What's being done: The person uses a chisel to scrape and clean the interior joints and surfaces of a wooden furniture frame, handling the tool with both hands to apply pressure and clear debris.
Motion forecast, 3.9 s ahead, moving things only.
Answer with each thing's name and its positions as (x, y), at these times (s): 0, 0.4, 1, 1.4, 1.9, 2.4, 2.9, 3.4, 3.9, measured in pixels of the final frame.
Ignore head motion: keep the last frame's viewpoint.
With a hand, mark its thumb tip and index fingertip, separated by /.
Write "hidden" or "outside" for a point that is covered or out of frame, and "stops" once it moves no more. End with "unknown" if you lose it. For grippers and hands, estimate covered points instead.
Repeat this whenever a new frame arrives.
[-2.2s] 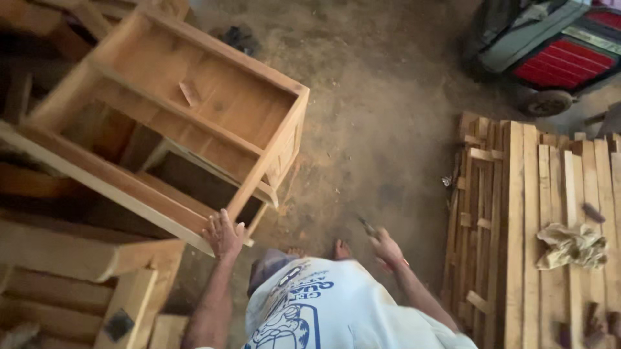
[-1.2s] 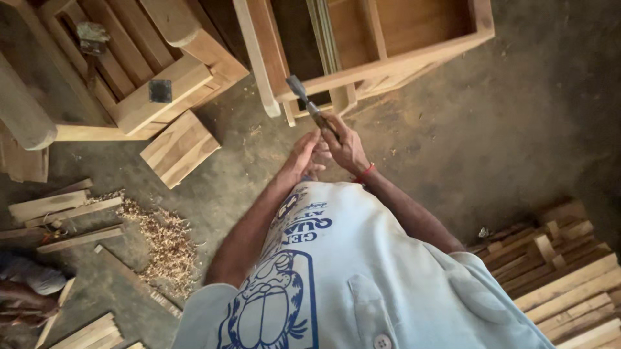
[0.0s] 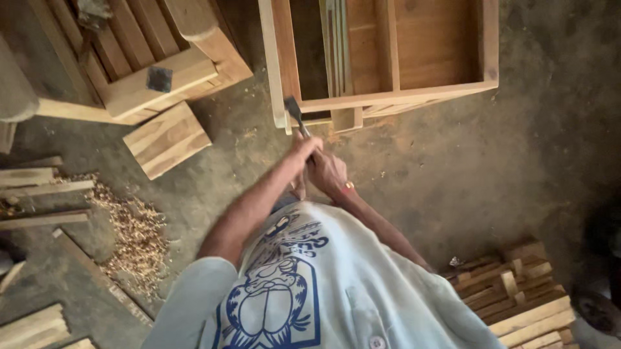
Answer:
chisel with wooden handle: (303, 129) (297, 122) (294, 117) (293, 100) (294, 114) (292, 112) (293, 111) (294, 105) (298, 73)
left hand: (317, 140)/(314, 141) (315, 128)/(314, 135) (308, 130)/(308, 133) (311, 109)/(308, 112) (309, 123)/(310, 128) (307, 123)/(307, 126) (309, 120)/(309, 123) (310, 111)/(310, 115) (313, 75)/(316, 80)
right hand: (308, 159)/(310, 156) (299, 154)/(304, 147) (298, 150)/(298, 143) (303, 134)/(301, 123) (301, 147)/(295, 128) (299, 147)/(293, 132) (299, 148)/(293, 128) (294, 138)/(293, 120) (308, 103)/(303, 81)

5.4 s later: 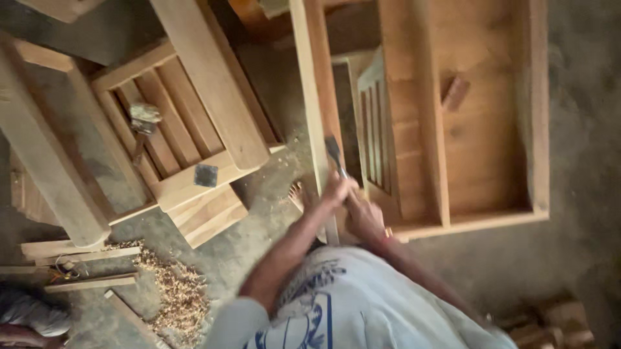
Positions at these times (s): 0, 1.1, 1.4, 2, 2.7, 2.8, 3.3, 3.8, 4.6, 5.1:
chisel with wooden handle: (343, 172) (326, 70) (335, 114) (329, 94) (320, 37) (316, 13) (331, 105) (328, 109) (330, 79) (336, 109)
left hand: (355, 180)/(352, 180) (340, 80)/(340, 85) (339, 108)/(342, 108) (344, 90)/(344, 94) (346, 50)/(321, 49) (339, 16)/(322, 30) (355, 121)/(332, 112) (349, 129)/(328, 118) (348, 103)/(344, 105) (351, 124)/(335, 120)
right hand: (351, 211)/(347, 194) (330, 107)/(333, 88) (344, 149)/(343, 141) (338, 131)/(336, 111) (328, 77)/(335, 75) (319, 56)/(321, 32) (334, 133)/(334, 117) (338, 153)/(341, 147) (332, 134)/(334, 110) (337, 150)/(340, 141)

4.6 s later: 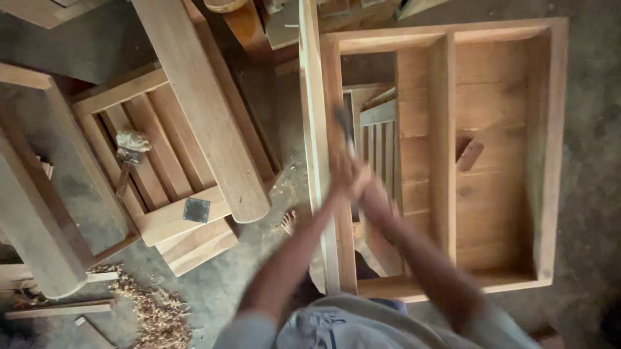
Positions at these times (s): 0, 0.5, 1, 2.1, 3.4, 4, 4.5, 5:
chisel with wooden handle: (350, 145) (354, 178) (352, 158) (351, 115) (390, 117) (404, 265) (470, 331) outside
left hand: (368, 172)/(361, 170) (371, 200)/(351, 187) (369, 175)/(345, 161) (366, 133)/(355, 126) (322, 178)/(309, 153) (356, 304)/(352, 275) (363, 340)/(361, 314) outside/(351, 344)
right hand: (349, 206)/(352, 180) (352, 221)/(355, 210) (350, 202)/(351, 184) (351, 152)/(352, 132) (374, 152)/(403, 118) (402, 304)/(415, 268) outside/(472, 331) outside

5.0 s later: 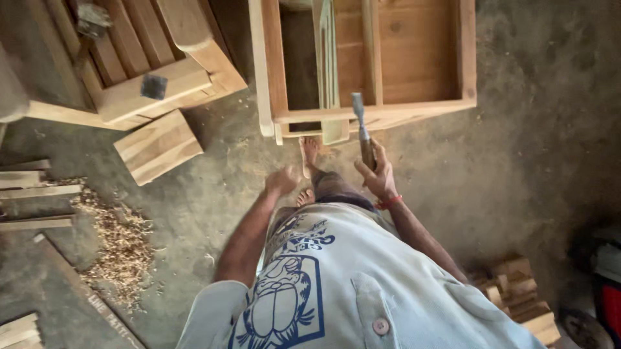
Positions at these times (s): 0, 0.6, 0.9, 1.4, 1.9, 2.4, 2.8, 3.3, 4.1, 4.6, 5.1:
chisel with wooden handle: (363, 132) (403, 177) (448, 168) (507, 166) (497, 111) (496, 86) (491, 57) (491, 47) (495, 75) (501, 57) (499, 37)
left hand: (298, 178)/(289, 168) (296, 228)/(284, 222) (350, 214)/(341, 208) (462, 194)/(474, 165) (474, 147)/(492, 115) (470, 117)/(489, 83) (465, 93)/(485, 56) (462, 82)/(478, 47) (462, 106)/(478, 73) (470, 82)/(490, 49) (467, 67)/(488, 33)
right hand: (358, 165)/(371, 141) (394, 203)/(406, 182) (439, 199)/(456, 174) (508, 188)/(510, 171) (512, 131)/(509, 119) (519, 98)/(513, 90) (512, 68)/(506, 59) (509, 62)/(504, 54) (516, 86)/(510, 77) (519, 65)/(513, 58) (524, 42)/(518, 32)

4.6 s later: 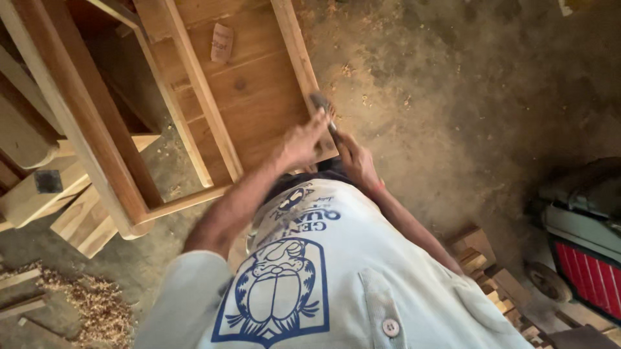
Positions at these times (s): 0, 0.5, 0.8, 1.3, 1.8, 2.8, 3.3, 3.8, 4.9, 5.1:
chisel with wooden handle: (331, 126) (325, 104) (312, 84) (319, 94) (319, 96) (290, 13) outside (285, 14) (284, 6) outside
left hand: (315, 150)/(325, 113) (312, 130)/(321, 94) (305, 109)/(303, 75) (306, 121)/(313, 85) (303, 125)/(312, 91) (281, 46)/outside (284, 29)/outside (284, 59)/(278, 13) (280, 44)/outside outside
right hand: (339, 143)/(336, 131) (338, 118)/(333, 105) (322, 98)/(318, 88) (326, 109)/(323, 98) (326, 110)/(325, 98) (300, 25)/(298, 11) (293, 6)/outside (293, 25)/(290, 8) (292, 26)/(291, 13) outside

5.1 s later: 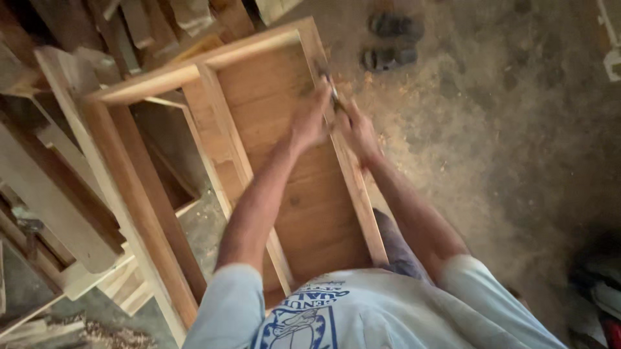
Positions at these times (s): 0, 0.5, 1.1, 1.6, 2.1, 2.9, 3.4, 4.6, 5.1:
chisel with wooden handle: (334, 94) (345, 131) (354, 146) (334, 97) (334, 74) (337, 104) (337, 108) (344, 146) (352, 153)
left hand: (333, 131)/(329, 95) (339, 164)/(339, 126) (338, 170)/(344, 132) (327, 121)/(331, 83) (330, 99)/(328, 62) (317, 119)/(334, 86) (325, 134)/(328, 94) (333, 164)/(340, 130) (332, 168)/(343, 133)
right hand: (341, 115)/(340, 101) (357, 156)/(355, 140) (363, 162)/(360, 146) (348, 125)/(343, 106) (344, 93)/(342, 81) (348, 124)/(343, 111) (349, 131)/(345, 116) (360, 168)/(354, 154) (361, 171)/(359, 156)

